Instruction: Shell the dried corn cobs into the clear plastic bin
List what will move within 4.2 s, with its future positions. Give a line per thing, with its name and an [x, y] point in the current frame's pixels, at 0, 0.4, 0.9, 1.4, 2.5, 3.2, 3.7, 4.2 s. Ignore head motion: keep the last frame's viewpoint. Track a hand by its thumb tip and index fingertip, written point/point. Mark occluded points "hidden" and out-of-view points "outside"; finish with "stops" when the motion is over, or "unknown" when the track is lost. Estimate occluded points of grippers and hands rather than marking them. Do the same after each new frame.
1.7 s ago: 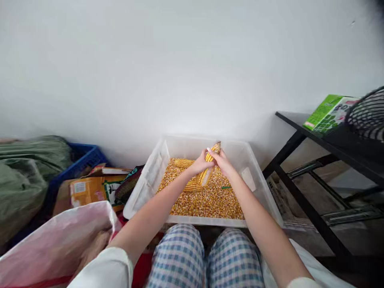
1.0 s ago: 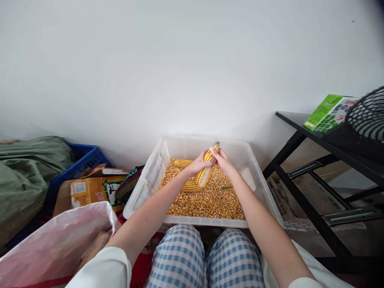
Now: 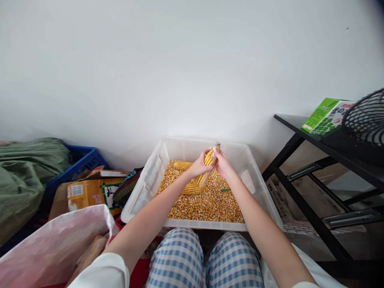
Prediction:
dried yellow corn cob: [209, 162] [210, 160] [208, 160] [209, 163] [214, 161] [215, 169] [214, 163] [213, 161]
left hand: [214, 167]/[211, 151] [214, 167]/[209, 149] [213, 167]/[209, 150] [213, 169]/[210, 151] [214, 169]/[210, 159] [221, 173]/[222, 173] [216, 171]/[210, 163] [211, 170]/[210, 162]
right hand: [216, 148]/[212, 148] [218, 146]/[214, 148] [217, 149]/[214, 147] [213, 152]/[213, 149] [218, 148]/[221, 150] [219, 151]/[224, 151] [229, 146]/[224, 149] [219, 152]/[224, 152]

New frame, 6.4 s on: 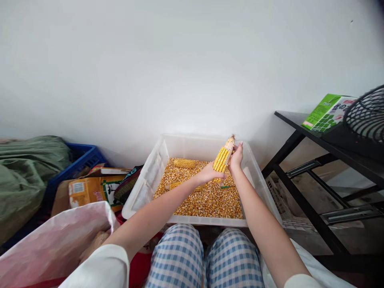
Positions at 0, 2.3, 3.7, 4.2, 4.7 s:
dried yellow corn cob: [223, 158] [195, 161] [188, 156] stops
left hand: [226, 177]/[226, 168] [195, 148]/[194, 150] [180, 144]/[184, 147] stops
right hand: [242, 143]/[227, 146] [202, 155]/[195, 158] [201, 153]/[192, 157] [198, 155]/[194, 155] [196, 159]/[192, 157]

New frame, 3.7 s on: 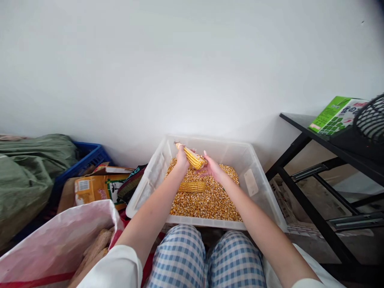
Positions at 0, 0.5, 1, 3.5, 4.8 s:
left hand: [185, 145]/[189, 147] [182, 147]/[190, 148] [183, 146]/[190, 148] [190, 142]/[192, 145] [196, 144]/[199, 150]

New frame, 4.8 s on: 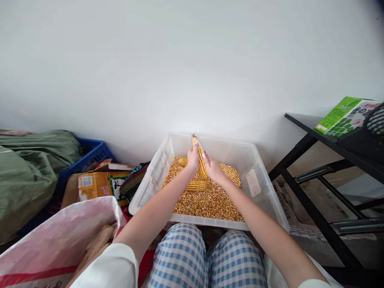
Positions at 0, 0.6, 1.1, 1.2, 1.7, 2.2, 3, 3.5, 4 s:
dried yellow corn cob: [200, 159] [204, 158] [206, 159] [207, 161] [208, 160] [222, 154] [224, 164] [230, 162] [226, 157]
left hand: [198, 142]/[201, 148] [205, 143]/[208, 147] [207, 144]/[209, 149] [209, 146]/[211, 151] [210, 145]/[212, 149] [223, 174]/[223, 157] [221, 181]/[221, 160] [226, 182]/[226, 158] [226, 176]/[221, 156]
right hand: [205, 157]/[201, 161] [208, 155]/[205, 151] [212, 152]/[204, 155] [211, 153]/[204, 155] [213, 151]/[207, 152] [229, 147]/[219, 154] [240, 151]/[226, 152] [247, 148]/[234, 150] [245, 148]/[230, 149]

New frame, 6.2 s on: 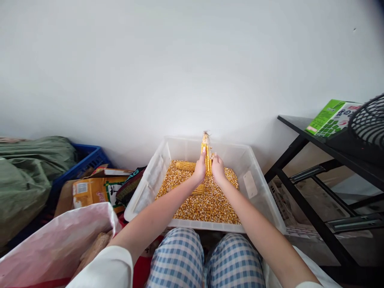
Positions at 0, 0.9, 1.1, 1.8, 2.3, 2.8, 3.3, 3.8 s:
dried yellow corn cob: [206, 156] [201, 153] [201, 153] [201, 153] [202, 152] [202, 152] [201, 153] [196, 149]
left hand: [204, 151]/[213, 153] [198, 148]/[208, 148] [199, 148]/[207, 148] [199, 146]/[208, 152] [199, 147]/[207, 154] [199, 147]/[207, 153] [198, 147]/[207, 152] [194, 145]/[203, 150]
right hand: [213, 153]/[208, 157] [207, 156]/[204, 151] [204, 158]/[204, 149] [202, 161]/[200, 154] [200, 166]/[200, 154] [197, 168]/[199, 154] [196, 171]/[198, 157] [198, 161]/[206, 150]

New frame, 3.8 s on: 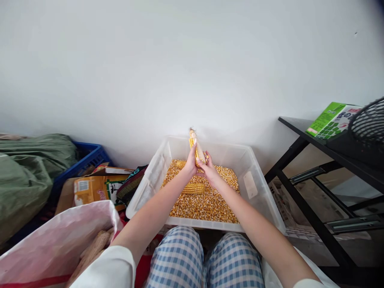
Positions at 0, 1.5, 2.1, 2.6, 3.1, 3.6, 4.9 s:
dried yellow corn cob: [197, 149] [192, 152] [194, 151] [190, 152] [195, 151] [203, 160] [204, 159]
left hand: [195, 145]/[204, 150] [191, 143]/[195, 147] [188, 140]/[197, 144] [189, 142]/[192, 148] [196, 141]/[185, 140] [207, 168]/[207, 159] [207, 168]/[207, 162]
right hand: [199, 161]/[207, 150] [199, 159]/[202, 152] [200, 158]/[200, 154] [201, 159]/[197, 159] [211, 152]/[206, 154] [218, 151]/[214, 161] [217, 151]/[212, 159]

